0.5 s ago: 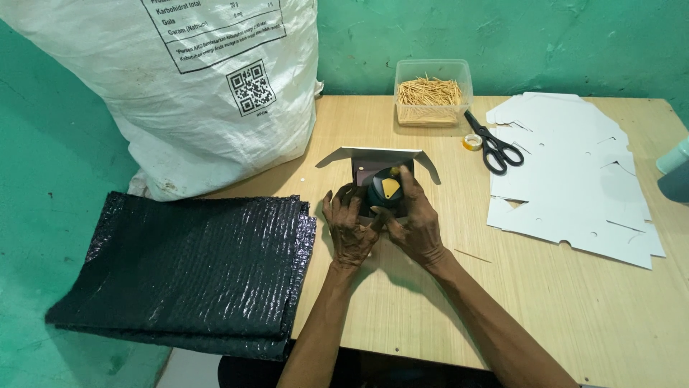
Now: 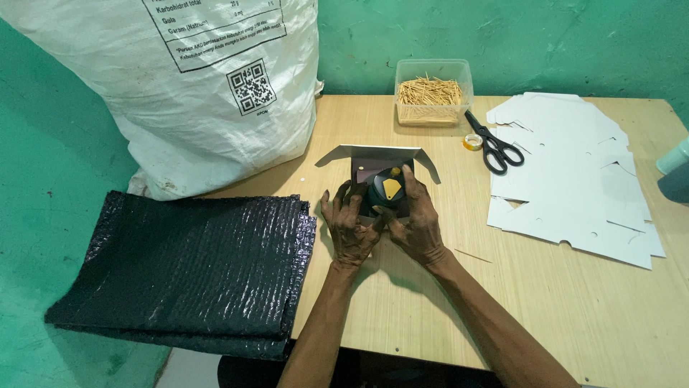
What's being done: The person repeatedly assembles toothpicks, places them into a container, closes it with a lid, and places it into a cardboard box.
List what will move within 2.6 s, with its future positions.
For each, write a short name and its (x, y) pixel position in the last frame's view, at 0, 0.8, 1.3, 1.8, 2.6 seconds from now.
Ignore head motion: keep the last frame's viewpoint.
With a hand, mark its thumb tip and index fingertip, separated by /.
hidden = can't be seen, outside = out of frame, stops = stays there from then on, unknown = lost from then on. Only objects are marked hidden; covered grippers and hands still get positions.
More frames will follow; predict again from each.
left hand: (388, 208)/(367, 188) (390, 206)/(369, 194) (380, 220)/(367, 194) (363, 201)/(357, 170) (389, 210)/(369, 189)

